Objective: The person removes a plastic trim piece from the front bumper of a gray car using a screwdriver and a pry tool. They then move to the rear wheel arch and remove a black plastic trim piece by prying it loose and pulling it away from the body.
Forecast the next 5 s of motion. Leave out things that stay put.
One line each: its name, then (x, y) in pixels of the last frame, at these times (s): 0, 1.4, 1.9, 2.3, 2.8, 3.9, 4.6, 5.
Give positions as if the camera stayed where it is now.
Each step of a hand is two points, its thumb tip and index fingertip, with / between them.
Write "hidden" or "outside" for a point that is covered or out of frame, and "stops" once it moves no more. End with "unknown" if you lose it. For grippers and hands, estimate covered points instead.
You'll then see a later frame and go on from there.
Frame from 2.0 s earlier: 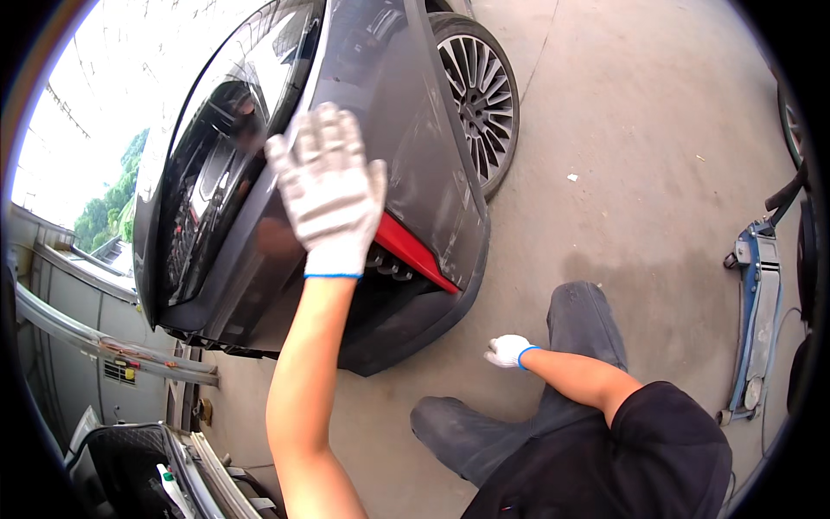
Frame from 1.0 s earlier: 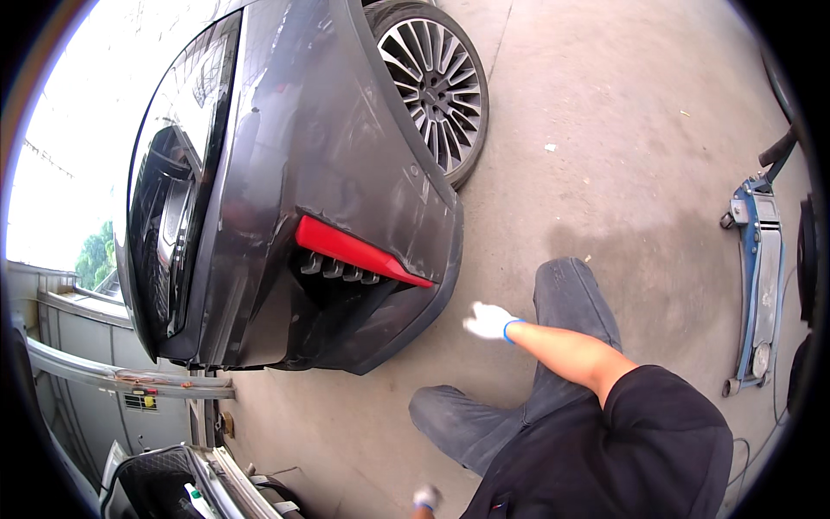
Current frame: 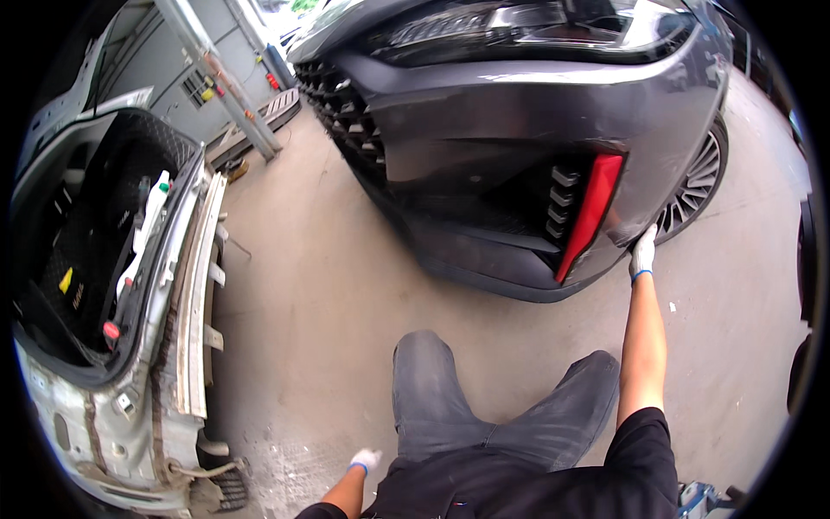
teal cordless impact driver: hidden (146, 216) (146, 216) (144, 220) (124, 208) (110, 256) (112, 249) (109, 248)
flat metal pry tool: hidden hidden hidden hidden hidden (136, 255) (181, 224) (179, 216)
left hand: (382, 451)/(376, 453) (362, 403)/(368, 412) outside (229, 352)/(249, 359) (139, 221)/(151, 235) (121, 253)/(134, 284) (128, 253)/(140, 279) (132, 256)/(143, 280)
right hand: (655, 224)/(641, 226) (451, 407)/(458, 398) (219, 208)/(223, 206) (154, 211)/(149, 215) (139, 206)/(134, 200) (138, 249)/(141, 251) (178, 248)/(183, 249) (178, 243)/(182, 245)

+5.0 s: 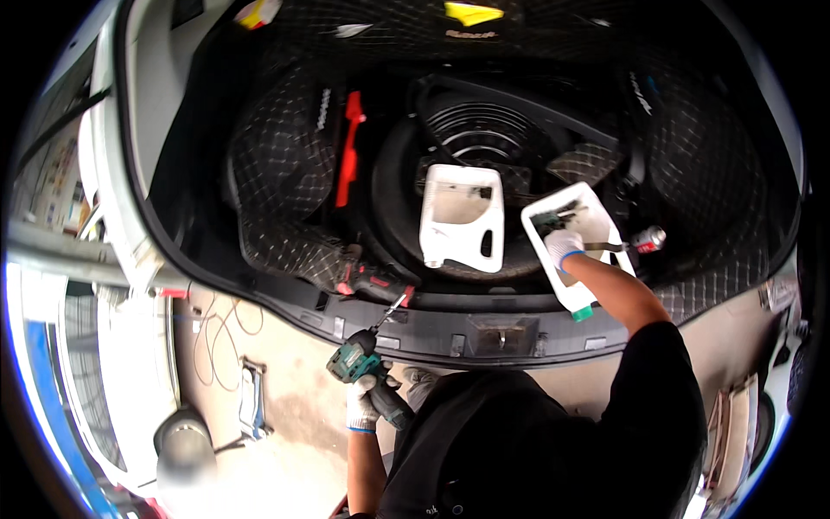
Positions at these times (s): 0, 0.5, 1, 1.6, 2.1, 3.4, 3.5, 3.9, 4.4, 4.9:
teal cordless impact driver: (363, 367) (362, 373) (407, 328) (559, 247) (506, 271) hidden hidden hidden hidden hidden
green-handled screwdriver: hidden (541, 220) (547, 210) (608, 327) (394, 350) (246, 493) (246, 498) (236, 512) outside (287, 498)
flat metal pry tool: (600, 247) (611, 185) (612, 189) (601, 397) hidden (220, 452) (221, 457) (239, 496) outside outside
small blue-handled screwdriver: hidden (551, 229) (549, 226) (617, 344) (419, 383) (246, 477) (247, 480) hidden hidden hidden
left hand: (367, 382)/(373, 361) (364, 391)/(371, 365) (400, 343)/(417, 329) (556, 233)/(564, 243) (380, 336)/(403, 334) (239, 488)/(243, 486) (239, 493)/(241, 489) (228, 512)/(233, 509) outside/(312, 517) (283, 498)/(284, 489)
right hand: (553, 249)/(555, 248) (567, 215)/(568, 213) (567, 215)/(569, 208) (598, 346)/(597, 353) (415, 384)/(429, 378) (242, 472)/(242, 470) (243, 474)/(242, 472) (232, 501)/(233, 502) outside outside

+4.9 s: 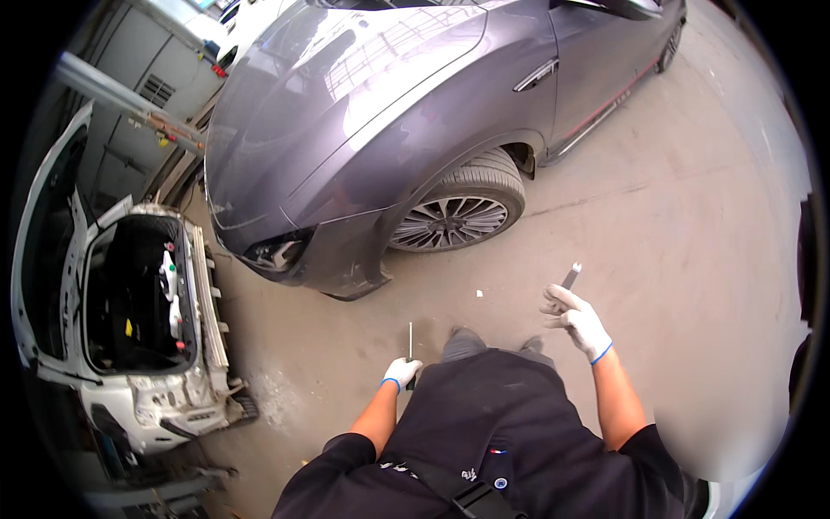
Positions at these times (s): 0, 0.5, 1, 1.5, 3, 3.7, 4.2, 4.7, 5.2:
green-handled screwdriver: (410, 358) (419, 358) (424, 330) (465, 318) (494, 298) (494, 298) (494, 298) (494, 298) (491, 290)
flat metal pry tool: (568, 282) (503, 287) (495, 271) (481, 269) (478, 267) (464, 278) (459, 277) (465, 285) (449, 312)
small blue-handled screwdriver: hidden hidden hidden (453, 315) hidden (400, 284) (402, 281) hidden hidden
left hand: (418, 363)/(412, 370) (428, 364)/(422, 371) (432, 337)/(425, 342) (473, 324)/(463, 327) (478, 298)/(478, 300) (410, 286)/(403, 277) (410, 285)/(405, 277) (417, 284)/(404, 275) (418, 286)/(404, 275)
right hand: (560, 309)/(551, 290) (540, 315)/(527, 296) (506, 295)/(501, 292) (483, 276)/(476, 279) (468, 269)/(470, 270) (456, 280)/(458, 283) (458, 280)/(461, 282) (476, 289)/(477, 290) (489, 303)/(485, 301)

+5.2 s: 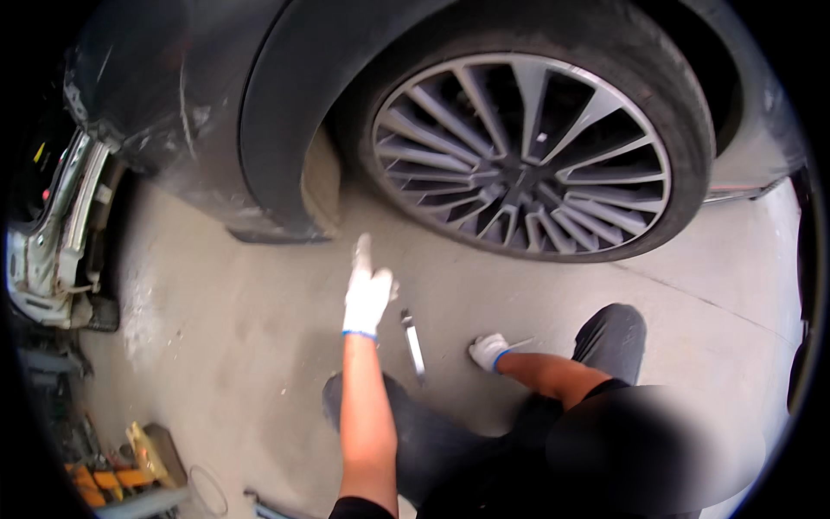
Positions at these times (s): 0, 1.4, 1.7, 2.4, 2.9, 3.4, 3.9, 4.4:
green-handled screwdriver: (510, 346) (484, 183) (474, 186) (443, 187) (440, 190) (427, 207) (430, 221) (429, 218)
small blue-handled screwdriver: hidden (343, 255) (338, 255) (340, 255) (346, 248) (372, 240) hidden hidden
left hand: (383, 279)/(364, 241) (331, 228)/(331, 219) (323, 229)/(322, 220) (325, 226)/(326, 219) (332, 220)/(335, 214) (355, 205)/(365, 215) (363, 200)/(374, 216) (365, 199)/(378, 210)
right hand: (479, 354)/(474, 348) (397, 216)/(394, 221) (393, 218)/(390, 223) (391, 206)/(386, 212) (398, 218)/(386, 202) (401, 209)/(394, 184) (403, 208)/(397, 204) (404, 212)/(399, 204)

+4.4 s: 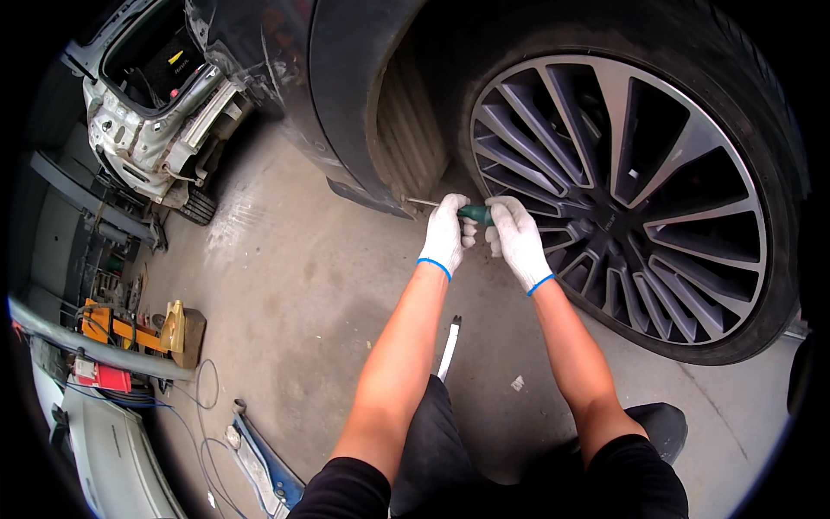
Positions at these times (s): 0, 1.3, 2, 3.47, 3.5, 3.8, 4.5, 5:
green-handled screwdriver: (464, 210) (475, 204) (465, 206) (373, 246) (368, 248) (394, 248) (493, 163) (477, 136)
left hand: (457, 192)/(467, 207) (466, 183)/(478, 202) (458, 191)/(468, 199) (360, 233)/(369, 246) (359, 233)/(367, 246) (391, 233)/(394, 248) (411, 209)/(436, 216) (426, 209)/(447, 221)
right hand: (489, 217)/(490, 209) (506, 209)/(501, 189) (498, 215)/(497, 190) (407, 199)/(413, 197) (410, 201)/(417, 197) (466, 307)/(468, 307) (540, 182)/(520, 171) (523, 162)/(510, 152)

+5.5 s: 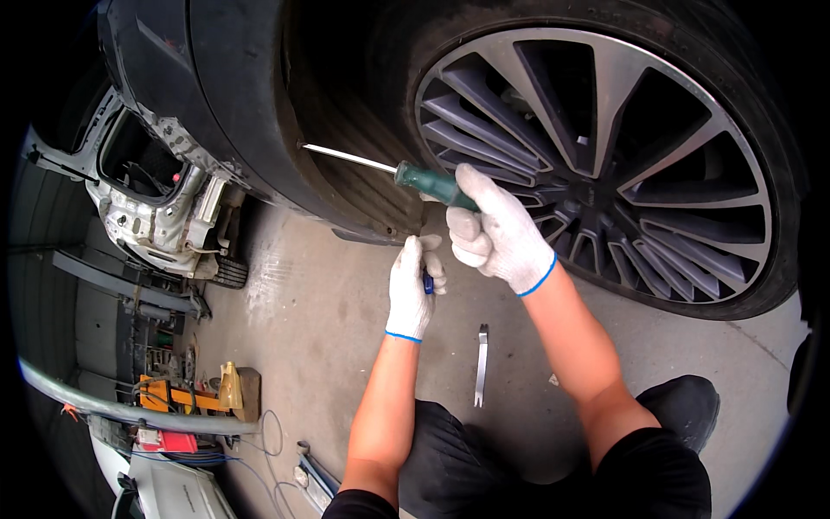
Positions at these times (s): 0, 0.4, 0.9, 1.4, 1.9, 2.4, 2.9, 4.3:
green-handled screwdriver: (402, 173) (403, 166) (402, 170) (405, 168) (402, 165) (385, 172) (394, 169) (419, 166)
small blue-handled screwdriver: (428, 282) (433, 285) (431, 289) (435, 288) (430, 288) (425, 288) (429, 288) (449, 289)
left hand: (407, 238)/(437, 245) (416, 242)/(443, 248) (420, 244)/(440, 248) (425, 246)/(445, 250) (431, 242)/(448, 251) (418, 244)/(429, 254) (419, 243)/(431, 262) (446, 249)/(460, 253)
right hand: (466, 169)/(430, 195) (448, 172)/(432, 192) (461, 191)/(446, 167) (473, 174)/(451, 161) (459, 181)/(454, 163) (444, 179)/(436, 161) (441, 191)/(445, 150) (483, 169)/(462, 155)

